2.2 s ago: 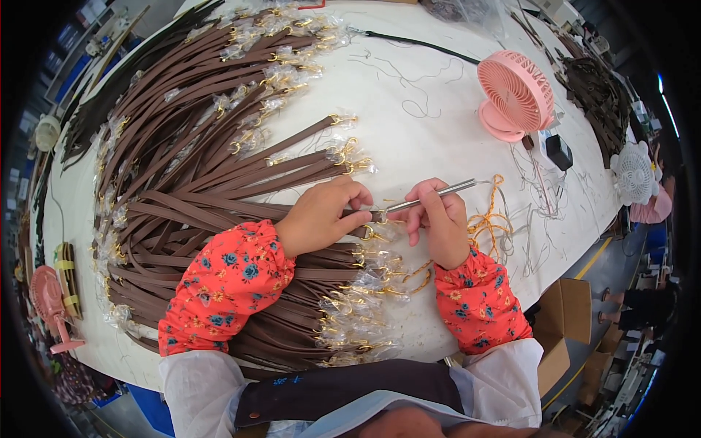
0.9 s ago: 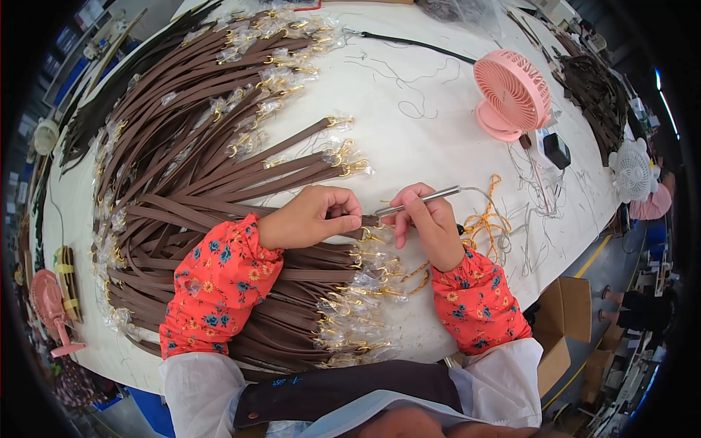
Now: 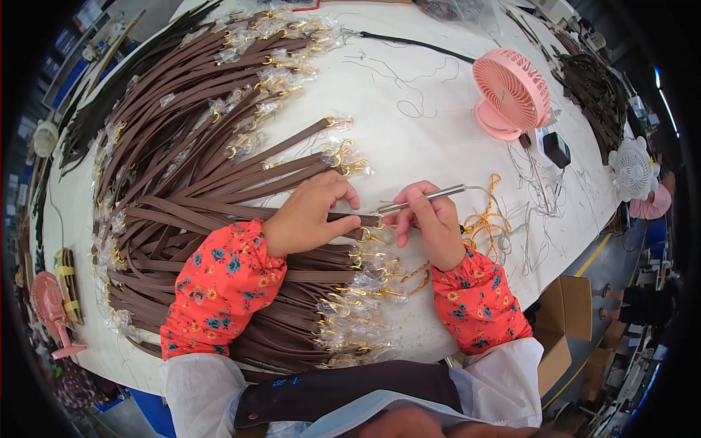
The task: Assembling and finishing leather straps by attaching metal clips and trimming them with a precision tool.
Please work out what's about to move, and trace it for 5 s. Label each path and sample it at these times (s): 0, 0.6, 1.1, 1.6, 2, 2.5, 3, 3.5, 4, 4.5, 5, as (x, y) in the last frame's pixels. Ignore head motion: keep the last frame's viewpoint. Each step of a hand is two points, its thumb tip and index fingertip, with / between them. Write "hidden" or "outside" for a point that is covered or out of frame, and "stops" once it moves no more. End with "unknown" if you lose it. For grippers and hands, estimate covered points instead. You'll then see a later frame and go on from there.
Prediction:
left hand: (358, 221)/(353, 213) (347, 226)/(343, 216) (351, 221)/(349, 214) (350, 224)/(351, 216) (348, 221)/(346, 212) (354, 216)/(351, 207) (356, 214)/(352, 206) (356, 215)/(353, 206) (355, 207)/(354, 197) (355, 208)/(354, 204) (355, 208)/(353, 205)
right hand: (413, 188)/(399, 202) (427, 183)/(406, 192) (419, 190)/(401, 200) (414, 194)/(398, 204) (413, 193)/(397, 203) (407, 196)/(394, 210) (405, 197)/(392, 211) (407, 196)/(392, 210) (410, 194)/(394, 206) (407, 195)/(392, 207) (405, 197)/(390, 208)

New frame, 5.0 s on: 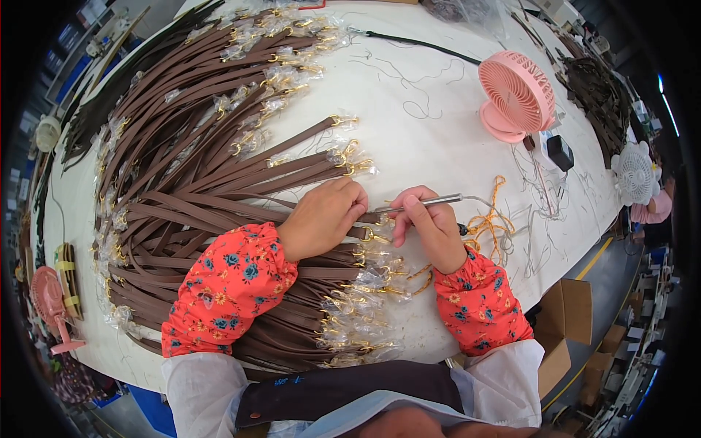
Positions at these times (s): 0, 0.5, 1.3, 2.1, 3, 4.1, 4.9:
silver corded thread-burning pen: (419, 204) (424, 204) (421, 206) (425, 199) (425, 199) (438, 187) (438, 188)
brown leather strap with gold clips: (368, 218) (357, 242) (352, 237) (352, 237) hidden hidden hidden
brown leather strap with gold clips: (332, 172) (332, 172) (331, 172) (365, 214) (370, 211) (369, 213) (374, 219)
left hand: (359, 207)/(357, 205) (355, 237)/(358, 231) (324, 189)/(325, 167) (355, 221)/(355, 206) (366, 211)/(351, 205) (371, 222)/(368, 205) (372, 210)/(370, 207)
right hand: (409, 197)/(394, 208) (412, 200)/(397, 195) (406, 203)/(392, 197) (415, 197)/(398, 182) (418, 191)/(399, 201) (439, 179)/(417, 179) (442, 177)/(418, 182)

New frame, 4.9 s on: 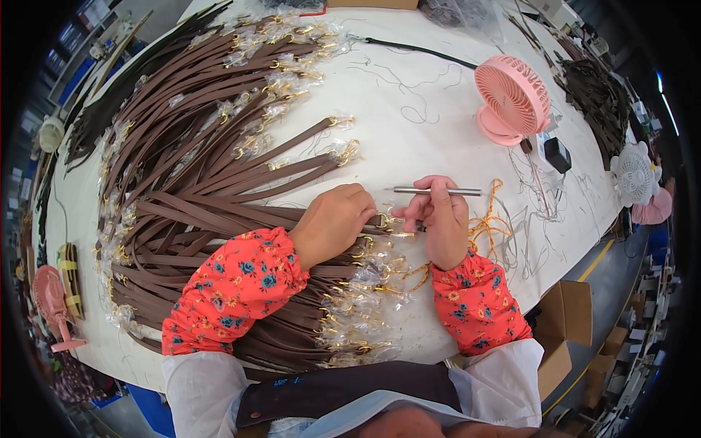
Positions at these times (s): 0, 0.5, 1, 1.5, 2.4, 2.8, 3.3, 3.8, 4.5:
silver corded thread-burning pen: (436, 191) (423, 201) (423, 201) (422, 202) (420, 201) (424, 199) (430, 201) (435, 206) (444, 208)
black thread snips with orange cord: (421, 226) (421, 226) (421, 226) (421, 226) (421, 226) (421, 226) (421, 226) (421, 226) (431, 210)
right hand: (440, 180)/(416, 185) (419, 190)/(400, 207) (418, 191)/(399, 207) (414, 193)/(398, 208) (416, 192)/(397, 205) (421, 189)/(401, 203) (423, 190)/(411, 196) (419, 194)/(409, 199) (439, 222)/(436, 207)

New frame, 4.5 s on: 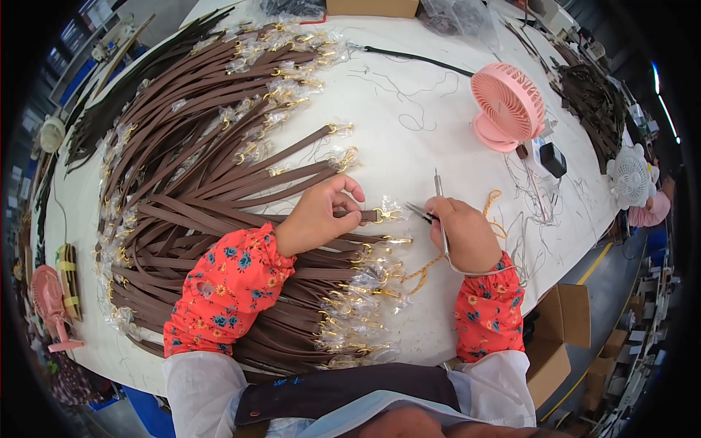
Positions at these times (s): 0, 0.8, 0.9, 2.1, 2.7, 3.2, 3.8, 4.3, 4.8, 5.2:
silver corded thread-burning pen: (441, 214) (410, 223) stops
black thread snips with orange cord: (428, 216) (393, 230) (392, 229) (390, 229) (395, 228) (391, 230) (395, 227) (392, 231) (395, 230) (396, 226)
right hand: (436, 228)/(434, 213) (387, 240)/(393, 220) (388, 239)/(393, 221) (390, 234)/(394, 226) stops

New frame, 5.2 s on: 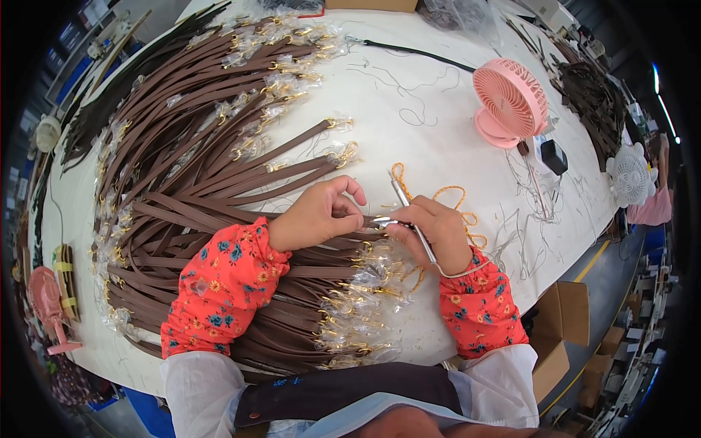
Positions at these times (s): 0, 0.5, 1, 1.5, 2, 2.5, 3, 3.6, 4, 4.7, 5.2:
silver corded thread-burning pen: (413, 220) (438, 193) (433, 193) (425, 199) (419, 203) (418, 203) (422, 201) (424, 200) (407, 218) (418, 221) (425, 199)
black thread snips with orange cord: (396, 222) (422, 193) (410, 190) stops
brown leather strap with gold clips: (365, 221) (367, 207) (368, 210) (367, 210) (366, 209) (366, 209) (366, 211) (365, 216) (350, 275) hidden hidden
brown leather strap with gold clips: (324, 169) (324, 169) (324, 169) (324, 169) (324, 169) (324, 169) (324, 169) (324, 169) (324, 169) (366, 221) (367, 224)
left hand: (360, 224)/(361, 206) (349, 211)/(348, 206) (359, 225)/(372, 219) (356, 207)/(353, 204) (358, 210)/(355, 210) (359, 210)/(354, 210) (359, 213)/(359, 202) (347, 195)/(345, 193) (344, 270)/(349, 270) (353, 226)/(349, 220) (357, 236)/(359, 219)
right hand: (393, 231)/(395, 220) (426, 192)/(427, 176) (426, 190)/(411, 169) (422, 192)/(400, 198) (413, 197)/(392, 204) (411, 198)/(392, 206) (419, 192)/(397, 198) (420, 193)/(398, 199) (397, 224)/(382, 215) (399, 222)/(391, 213) (419, 198)/(402, 181)

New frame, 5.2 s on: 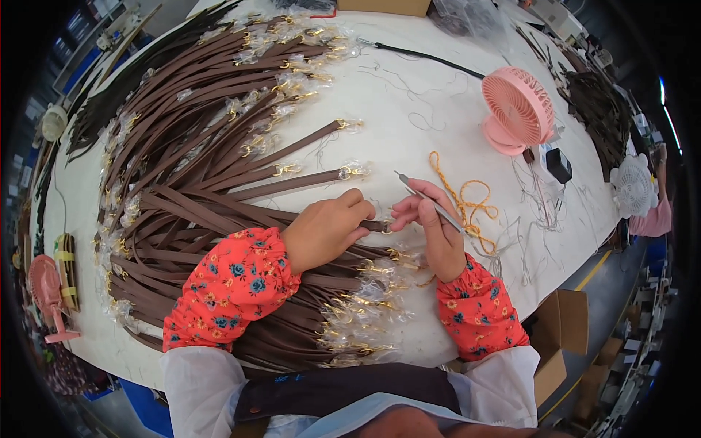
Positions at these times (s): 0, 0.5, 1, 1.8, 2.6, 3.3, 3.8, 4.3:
left hand: (362, 237)/(365, 220) (365, 223)/(361, 216) (365, 222)/(361, 215) (366, 224)/(360, 218) (365, 226)/(360, 219) (371, 216)/(368, 212) (365, 220)/(360, 220) (364, 230)/(360, 229)
right hand: (426, 201)/(409, 185) (427, 201)/(405, 212) (419, 206)/(400, 218) (419, 206)/(399, 223) unknown

